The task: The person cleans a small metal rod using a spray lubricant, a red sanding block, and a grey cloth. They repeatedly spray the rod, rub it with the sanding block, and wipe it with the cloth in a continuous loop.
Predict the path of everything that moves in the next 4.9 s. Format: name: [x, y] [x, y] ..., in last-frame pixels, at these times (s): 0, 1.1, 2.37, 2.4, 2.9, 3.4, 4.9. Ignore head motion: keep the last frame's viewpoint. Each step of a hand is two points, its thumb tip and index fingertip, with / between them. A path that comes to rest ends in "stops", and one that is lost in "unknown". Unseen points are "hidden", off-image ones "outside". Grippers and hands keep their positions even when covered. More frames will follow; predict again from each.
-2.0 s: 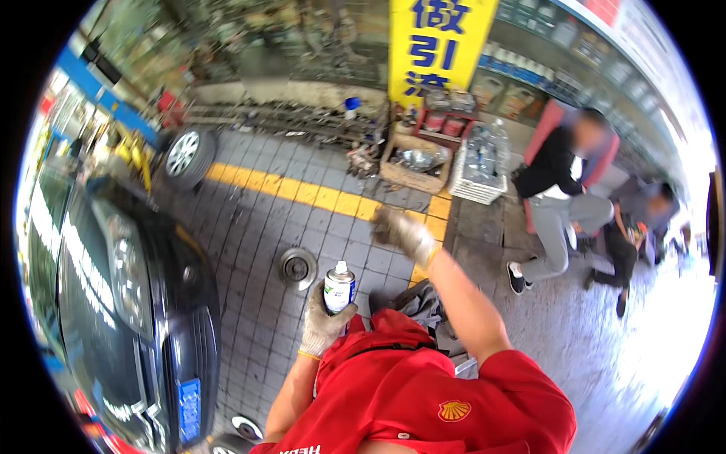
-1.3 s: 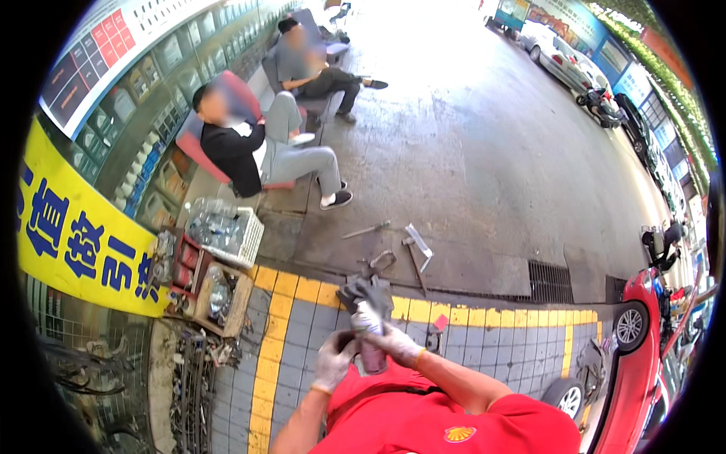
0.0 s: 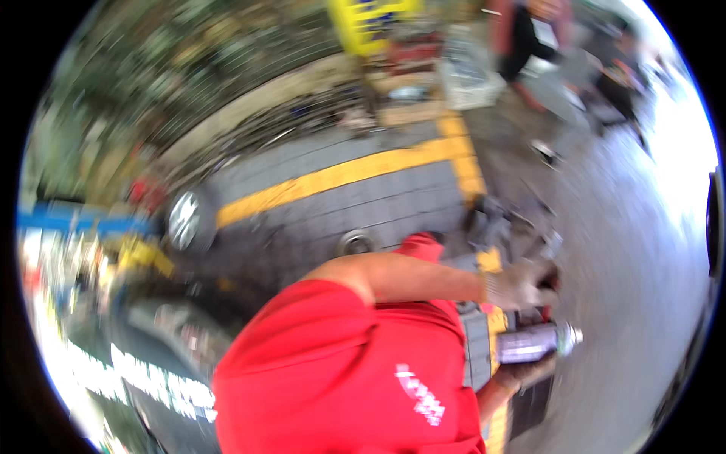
aerosol spray can: [535, 342] [508, 377] [514, 368] [514, 368] [515, 367] [512, 367] [499, 362]
left hand: [549, 296]/[548, 285] [543, 328]/[542, 328] [555, 367]/[559, 362] [555, 367]/[559, 362] [554, 367]/[560, 364] [553, 368]/[560, 367] [548, 371]/[552, 362]
right hand: [559, 351]/[548, 314] [520, 390]/[527, 371] [545, 386]/[547, 361] [545, 386]/[547, 360] [545, 385]/[547, 362] [542, 377]/[547, 362] [539, 377]/[538, 364]

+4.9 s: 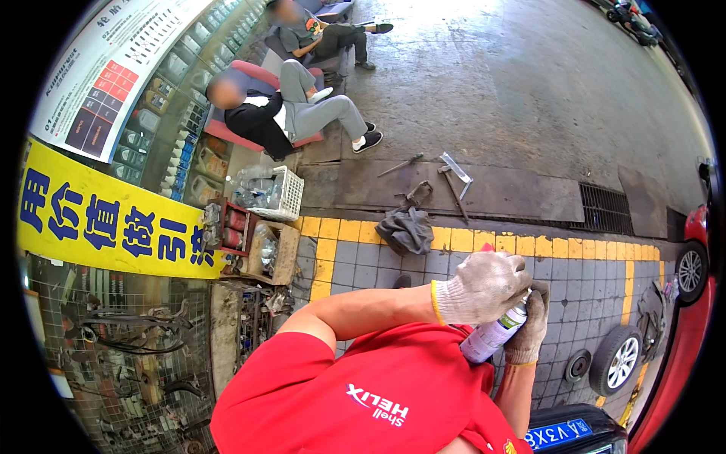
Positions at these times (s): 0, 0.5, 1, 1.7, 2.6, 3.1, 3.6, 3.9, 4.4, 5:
aerosol spray can: [493, 334] [495, 327] [493, 330] [493, 329] [501, 332] [520, 324] [540, 321] [520, 309] [508, 296] [514, 282]
thin red spray straw: hidden [521, 287] hidden hidden [519, 279] [551, 268] [578, 262] [540, 242] [514, 231] [544, 221]
left hand: [525, 294]/[519, 285] [519, 291]/[522, 281] [517, 293]/[517, 285] [519, 294]/[522, 282] [505, 274]/[503, 230] [511, 302]/[515, 281] [517, 322]/[513, 311] [515, 295]/[515, 303] [505, 296]/[504, 299] [483, 309]/[493, 293]
right hand: [535, 293]/[524, 287] [531, 294]/[520, 282] [528, 295]/[521, 286] [533, 297]/[521, 285] [553, 306]/[531, 291] [574, 308]/[539, 278] [588, 307]/[564, 271] [564, 287]/[539, 271] [540, 275]/[535, 252] [530, 272]/[534, 250]

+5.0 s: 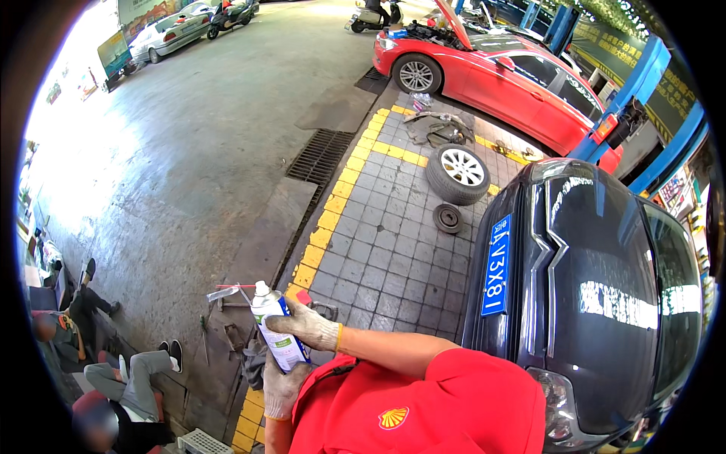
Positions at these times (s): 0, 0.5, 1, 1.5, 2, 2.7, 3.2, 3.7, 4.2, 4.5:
aerosol spray can: [281, 330] [286, 330] [375, 311] [406, 337] [380, 329] [376, 330] [373, 328] [352, 346] [364, 372] [339, 378]
thin red spray straw: [236, 285] [252, 284] [305, 292] [343, 297] [369, 299] hidden hidden hidden hidden [325, 352]
left hand: [301, 362]/[292, 347] [305, 367]/[307, 353] [285, 394]/[290, 401] [291, 412]/[295, 417] [286, 406]/[290, 410] [294, 417]/[299, 420] [298, 440]/[305, 443] [255, 429]/[262, 432] [258, 435]/[264, 439] [251, 434]/[257, 437]
right hand: [265, 324]/[260, 302] [278, 325]/[267, 312] [360, 305]/[369, 292] [388, 332]/[406, 318] [362, 327]/[377, 308] [359, 331]/[370, 313] [357, 333]/[366, 311] [328, 345]/[345, 325] [344, 372]/[364, 347] [321, 380]/[339, 359]

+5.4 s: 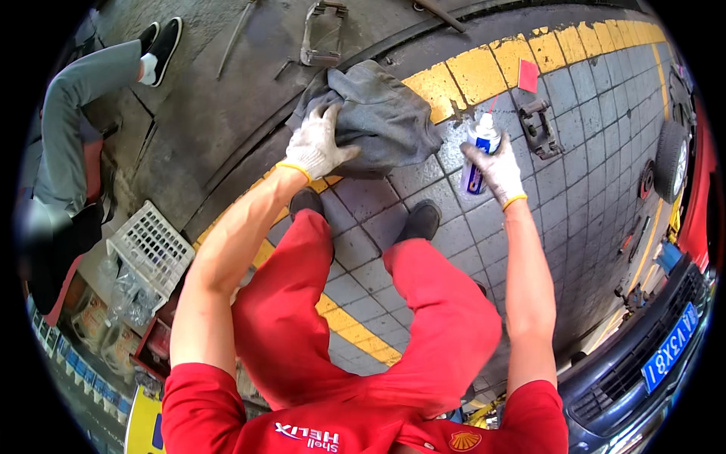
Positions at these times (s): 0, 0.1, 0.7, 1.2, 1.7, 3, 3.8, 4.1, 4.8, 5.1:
aerosol spray can: [480, 158] [481, 141] [501, 108] [469, 147] [453, 153] [508, 188] stops
thin red spray straw: [493, 103] [495, 97] [509, 48] [471, 71] [435, 96] [539, 187] stops
grey cloth: [372, 119] [376, 119] [364, 211] stops
small metal rod: [284, 69] [284, 69] [284, 69] [284, 69] [281, 68] [383, 130] [344, 170] [342, 133] [323, 151] [313, 145]
red and grey sanding block: [528, 76] [528, 76] [528, 76] [528, 76] [528, 76] [528, 76] [526, 53] [496, 63] [356, 131] [355, 129]
left hand: [355, 151]/[335, 106] [361, 135]/[344, 86] [352, 228]/[356, 208] [283, 65]/[270, 51] [279, 67]/[270, 65] [345, 96]/[352, 88] [319, 183]/[320, 170] [303, 147]/[302, 137] [330, 151]/[330, 139] [327, 157]/[323, 149]
right hand: [464, 148]/[495, 128] [466, 133]/[490, 114] [488, 101]/[506, 70] [480, 149]/[494, 97] [451, 157]/[464, 106] [548, 203]/[566, 198] [524, 54]/[526, 54] [540, 61]/[542, 61] [377, 121]/[358, 115] [380, 117]/[362, 113]

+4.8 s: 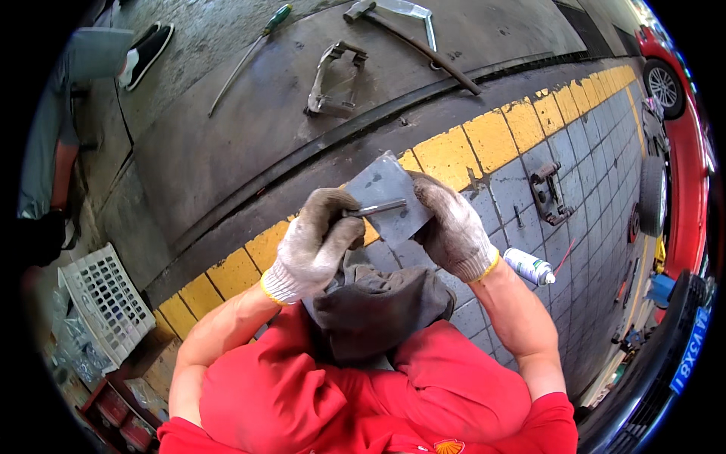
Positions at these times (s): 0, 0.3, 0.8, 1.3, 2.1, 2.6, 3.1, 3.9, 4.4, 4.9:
small metal rod: [375, 208] [366, 199] [328, 191] [351, 223] [338, 245] [350, 217] [348, 223] [336, 237] hidden hidden
red and grey sanding block: [388, 199] [383, 197] [369, 174] [403, 181] [360, 218] [411, 193] [379, 202] [367, 219] [365, 228] [391, 223]
left hand: [353, 222]/[353, 207] [345, 231]/[343, 219] [314, 215]/[311, 207] [329, 251]/[323, 236] [338, 259]/[330, 240] [329, 248]/[322, 228] [335, 252]/[326, 234] [340, 248]/[344, 231] [351, 257]/[349, 227] [358, 253]/[341, 238]
right hand: [419, 185]/[391, 179] [418, 183]/[391, 179] [378, 195]/[380, 167] [390, 176]/[408, 157] [353, 217]/[364, 183] [401, 182]/[406, 163] [364, 203]/[374, 178] [352, 220]/[366, 201] [349, 234]/[360, 205] [375, 236]/[389, 196]

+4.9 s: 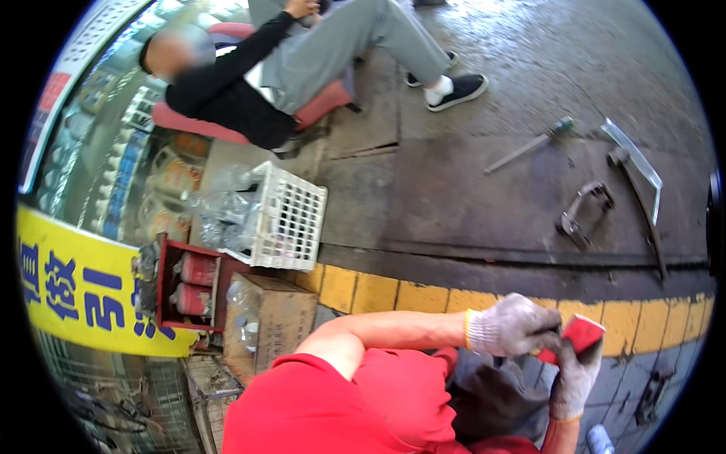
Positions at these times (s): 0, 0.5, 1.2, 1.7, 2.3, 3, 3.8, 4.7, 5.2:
red and grey sanding block: [575, 338] [578, 338] [578, 342] [571, 336] [569, 347] [570, 339] [618, 326] [591, 317] [564, 331]
left hand: [553, 344]/[548, 328] [555, 345]/[539, 337] [551, 347]/[545, 337] [535, 345]/[545, 327] [546, 348]/[550, 339] [548, 336]/[540, 345] [547, 331]/[543, 340] [546, 313]/[526, 342] [541, 318]/[535, 339]
right hand: [562, 341]/[584, 319] [565, 339]/[582, 324] [568, 340]/[583, 324] [564, 329]/[570, 318] [561, 338]/[573, 328] [573, 327]/[572, 316] [607, 313]/[611, 305] [597, 302]/[603, 292] [567, 322]/[578, 303]

